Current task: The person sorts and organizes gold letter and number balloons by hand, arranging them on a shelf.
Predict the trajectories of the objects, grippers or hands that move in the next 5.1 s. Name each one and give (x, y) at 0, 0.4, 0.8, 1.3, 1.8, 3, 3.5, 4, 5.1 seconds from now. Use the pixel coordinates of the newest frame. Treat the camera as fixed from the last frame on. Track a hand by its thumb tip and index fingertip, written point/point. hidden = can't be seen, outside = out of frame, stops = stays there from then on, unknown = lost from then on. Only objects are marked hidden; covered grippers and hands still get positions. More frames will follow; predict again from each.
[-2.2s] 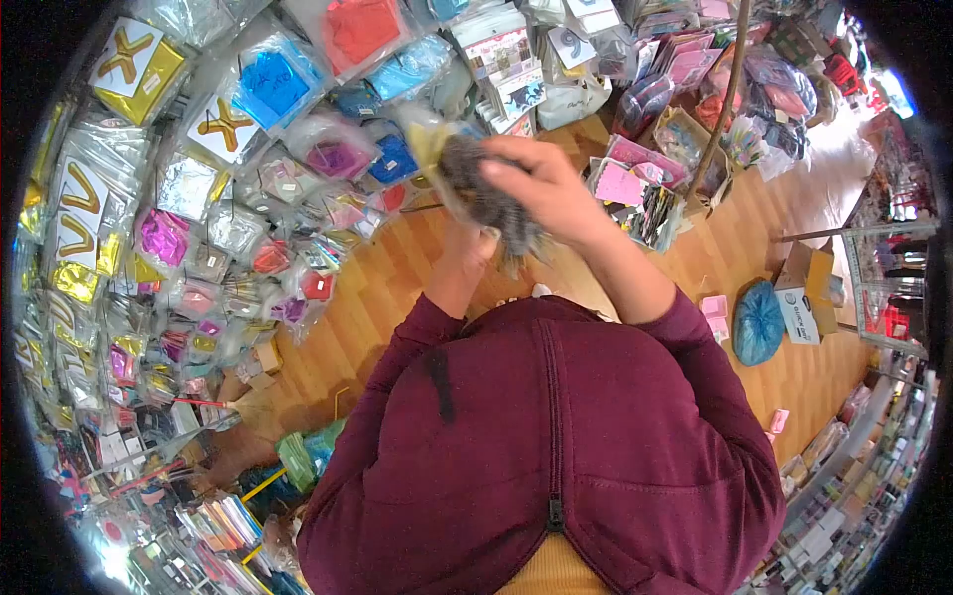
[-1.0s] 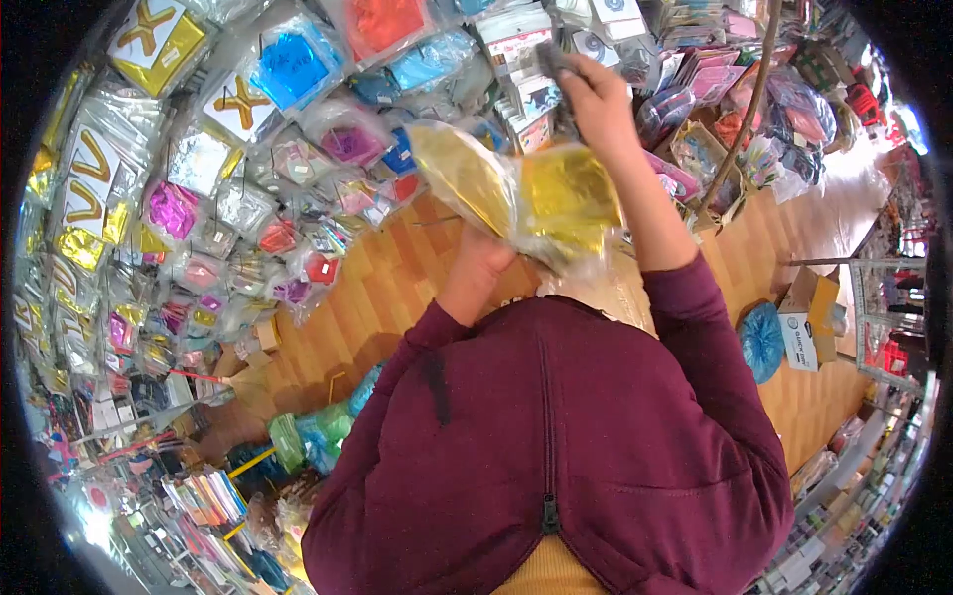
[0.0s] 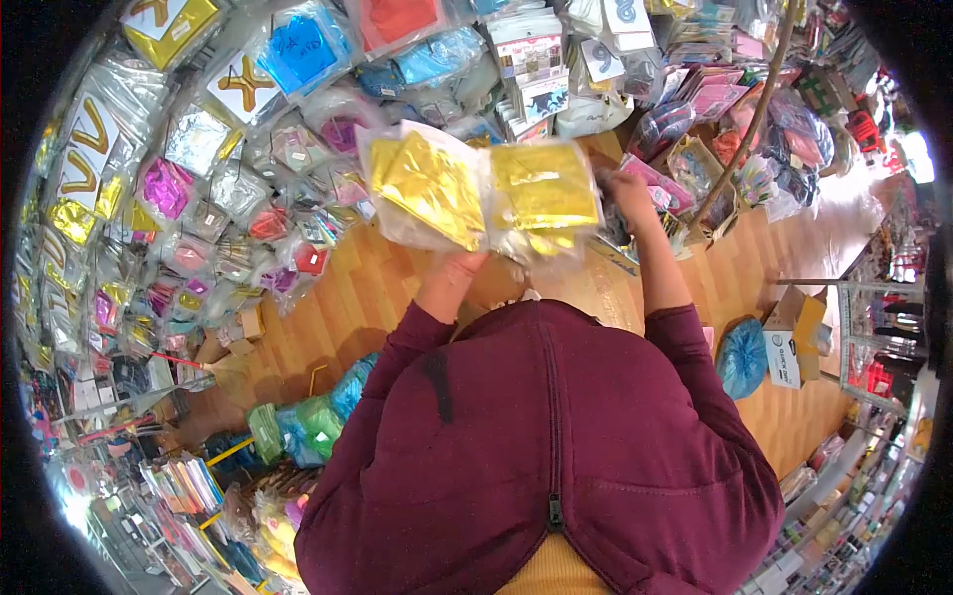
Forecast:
bunch of gold foil balloon packets: (484, 190) (484, 181) (475, 187) (468, 197) (473, 202) (498, 219) (487, 198) (502, 198) (494, 167)
dark grey cleaning cloth: (605, 184) (611, 170) (604, 172) (584, 214) (582, 230) (464, 181) (481, 131) (543, 191) (533, 204)
left hand: (422, 250)/(442, 235) (455, 184)/(473, 173) (443, 188)/(466, 174) (437, 200)/(459, 185) (443, 204)/(461, 189) (475, 229)/(490, 221) (508, 199)/(517, 196) (499, 178)/(513, 177) (507, 191)/(500, 171)
right hand: (605, 177)/(601, 177) (597, 166)/(605, 169) (594, 174)/(602, 164) (569, 193)/(575, 188) (564, 189)/(563, 190) (472, 211)/(469, 174) (475, 142)/(473, 124) (534, 165)/(534, 147) (504, 179)/(503, 155)

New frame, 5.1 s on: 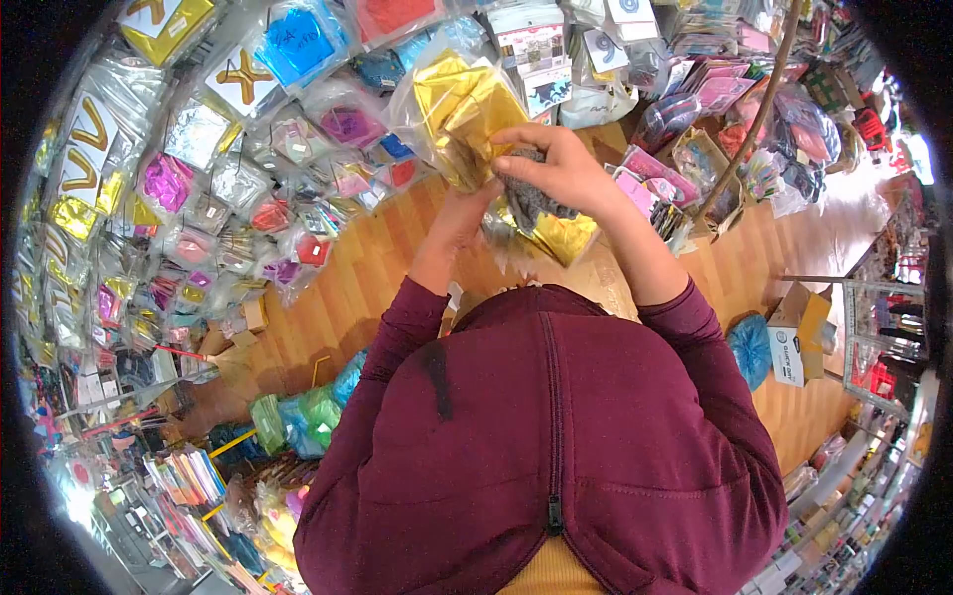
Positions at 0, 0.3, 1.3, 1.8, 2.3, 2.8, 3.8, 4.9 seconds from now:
bunch of gold foil balloon packets: (491, 156) (485, 164) (390, 161) (343, 154) (340, 174) (318, 182) (333, 179) (308, 203)
dark grey cleaning cloth: (530, 193) (571, 121) (481, 136) (472, 213) (439, 240) (327, 196) (323, 153) (390, 148)
left hand: (505, 180)/(498, 160) (481, 164)/(488, 157) (372, 162)/(399, 143) (321, 157)/(349, 138) (325, 180)/(344, 169) (330, 192)/(355, 179) (342, 201)/(354, 180) (307, 210)/(324, 191)
right hand: (500, 168)/(500, 144) (563, 108)/(558, 99) (491, 187)/(467, 163) (467, 169)/(472, 180) (423, 206)/(438, 209) (313, 168)/(311, 161) (333, 192)/(309, 163) (391, 158)/(388, 136)

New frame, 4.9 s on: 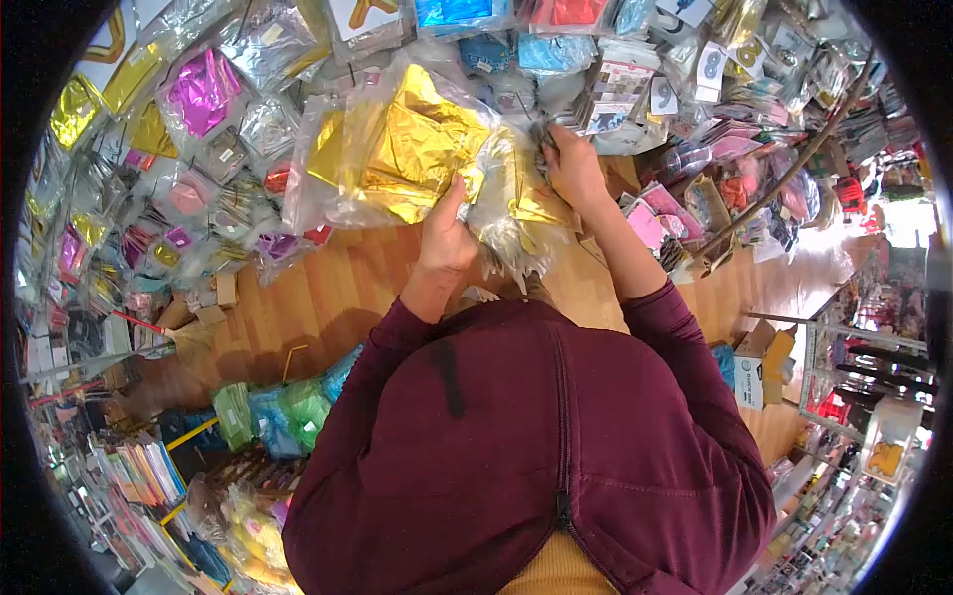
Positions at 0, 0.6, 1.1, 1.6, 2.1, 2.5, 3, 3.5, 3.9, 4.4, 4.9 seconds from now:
bunch of gold foil balloon packets: (454, 167) (447, 157) (452, 159) (481, 151) (506, 144) (496, 151) (523, 160) (495, 141) (499, 130) (526, 139) (519, 127)
dark grey cleaning cloth: (546, 140) (600, 232) (580, 246) (600, 233) (570, 220) (560, 158) (539, 117) (525, 66) (634, 97) (604, 142) (651, 210)
left hand: (456, 174)/(475, 159) (424, 167)/(437, 149) (435, 170)/(446, 153) (466, 168)/(480, 159) (511, 178)/(530, 168) (513, 168)/(522, 164) (534, 171)/(546, 170) (516, 162)/(519, 145) (493, 137)/(500, 126) (518, 149)/(529, 137) (491, 138)/(512, 128)
right hand: (546, 151)/(546, 127) (610, 191)/(597, 201) (582, 210)/(579, 216) (603, 200)/(599, 206) (574, 177)/(551, 164) (566, 162)/(560, 119) (550, 109)/(539, 84) (533, 96)/(525, 65) (629, 108)/(634, 86) (609, 135)/(607, 116) (660, 160)/(644, 174)

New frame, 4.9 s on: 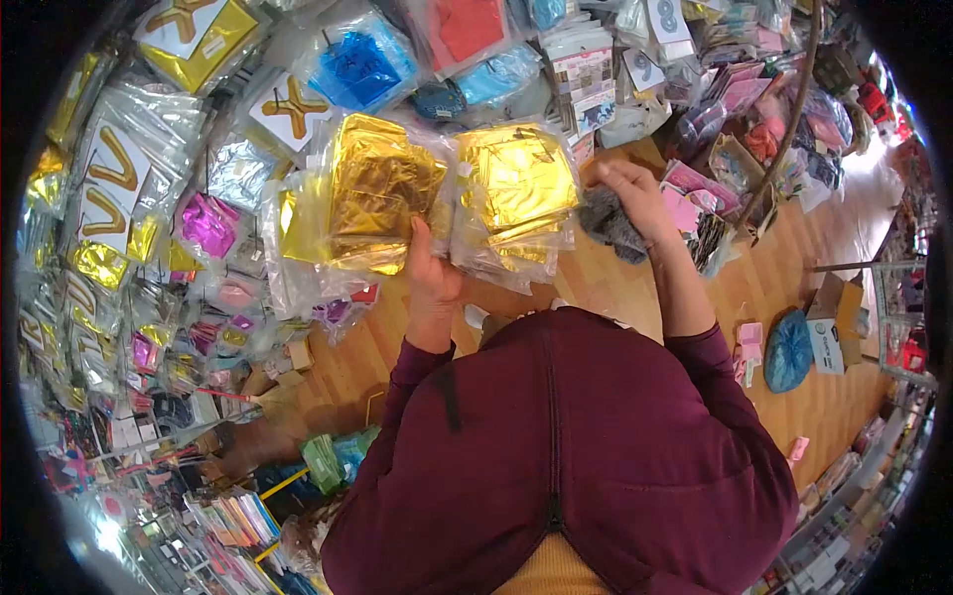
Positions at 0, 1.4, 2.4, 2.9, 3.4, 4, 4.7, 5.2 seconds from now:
bunch of gold foil balloon packets: (439, 193) (455, 201) (478, 198) (435, 185) (423, 199) (436, 218) (425, 215) (436, 209)
dark grey cleaning cloth: (610, 223) (555, 250) (454, 141) (474, 168) (581, 177) (556, 176) (589, 252) (569, 247)
left hand: (411, 218)/(437, 194) (471, 232)/(473, 218) (479, 207)/(494, 196) (436, 202)/(453, 183) (395, 218)/(420, 195) (401, 240)/(433, 211) unknown
right hand: (601, 165)/(594, 185) (519, 199)/(507, 210) (483, 165)/(457, 133) (492, 204)/(467, 171) (584, 175)/(582, 156) (549, 172)/(546, 168) (560, 218)/(561, 221) (548, 205)/(549, 207)

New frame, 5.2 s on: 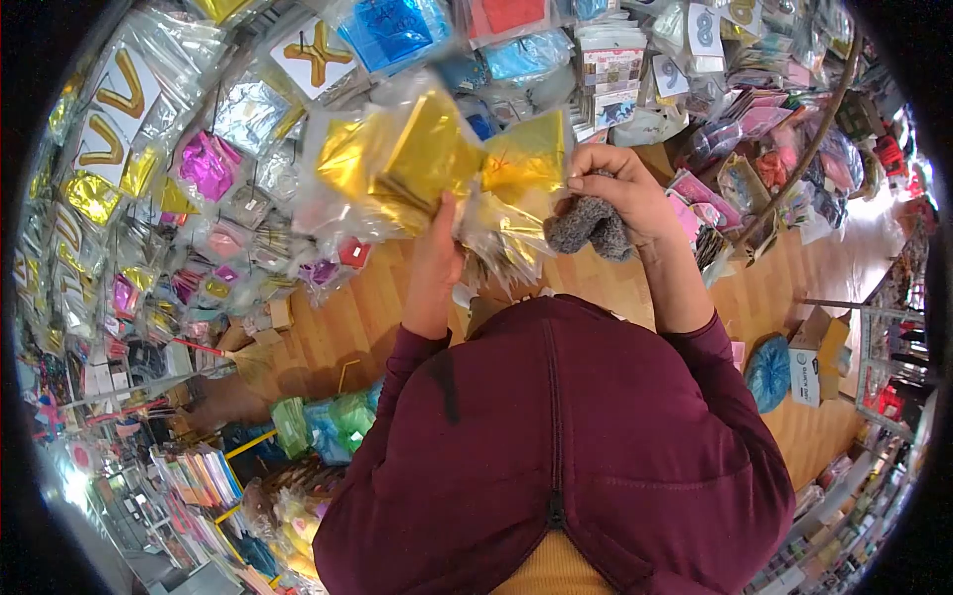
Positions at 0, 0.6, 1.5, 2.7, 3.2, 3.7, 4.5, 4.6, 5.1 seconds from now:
bunch of gold foil balloon packets: (454, 171) (488, 180) (475, 178) (459, 167) (419, 176) (447, 167) (475, 194) (480, 197) (490, 187)
dark grey cleaning cloth: (588, 228) (544, 107) (491, 122) (536, 148) (589, 211) (591, 226) (502, 161) (523, 158) (498, 154)
left hand: (438, 191)/(453, 179) (469, 186)/(488, 176) (489, 190)/(507, 184) (441, 177)/(461, 157) (380, 189)/(405, 163) (414, 183)/(429, 164) (467, 197)/(489, 193) (456, 195)/(479, 190) (484, 184)/(505, 179)
right hand: (574, 183)/(574, 185) (552, 69)/(532, 69) (498, 157)/(486, 115) (544, 176)/(538, 156) (588, 170)/(575, 186) (582, 193)/(583, 202) (513, 113)/(498, 108) (549, 89)/(534, 76) (518, 181)/(494, 150)

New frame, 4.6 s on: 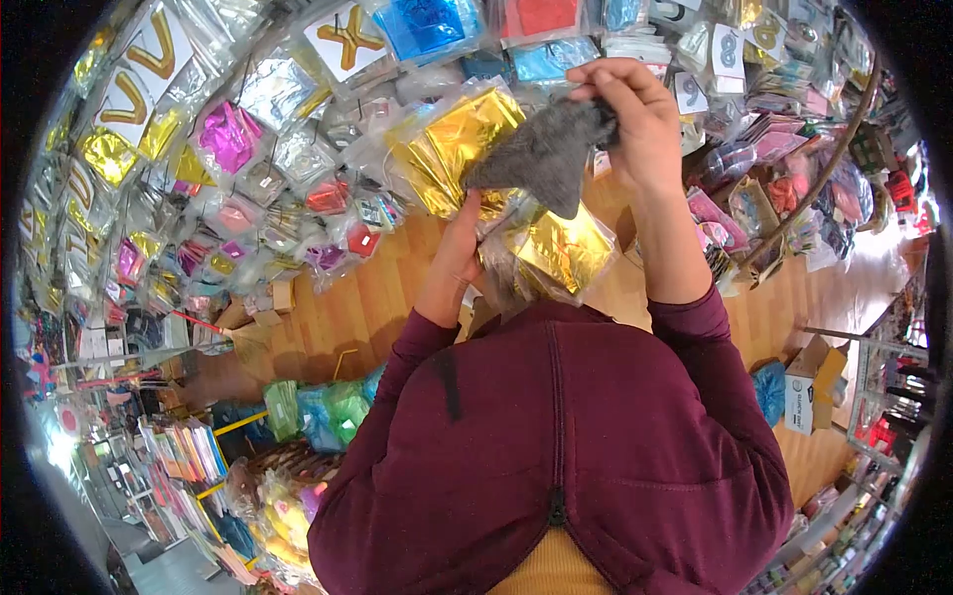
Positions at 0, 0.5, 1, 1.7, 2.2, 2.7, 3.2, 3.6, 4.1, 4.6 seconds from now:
bunch of gold foil balloon packets: (499, 190) (510, 182) (501, 163) (506, 169) (517, 172) (473, 143) (462, 140) (444, 139) (393, 137) (385, 141)
dark grey cleaning cloth: (548, 153) (521, 150) (507, 188) (484, 143) (533, 55) (485, 176) (569, 103) (534, 116) (562, 181) (517, 197)
left hand: (476, 187)/(499, 184) (505, 178)/(525, 175) (483, 157)/(512, 163) (491, 165)/(502, 160) (510, 179)/(520, 174) (444, 154)/(473, 141) (434, 137)/(463, 121) (426, 150)/(458, 131) (355, 147)/(385, 128) (345, 153)/(370, 136)
right hand: (579, 90)/(565, 77) (539, 177)/(518, 145) (533, 204)/(508, 189) (497, 157)/(476, 137) (558, 73)/(546, 54) (516, 199)/(516, 183) (567, 134)/(575, 116) (535, 126)/(539, 117) (572, 157)/(558, 168) (510, 165)/(502, 176)

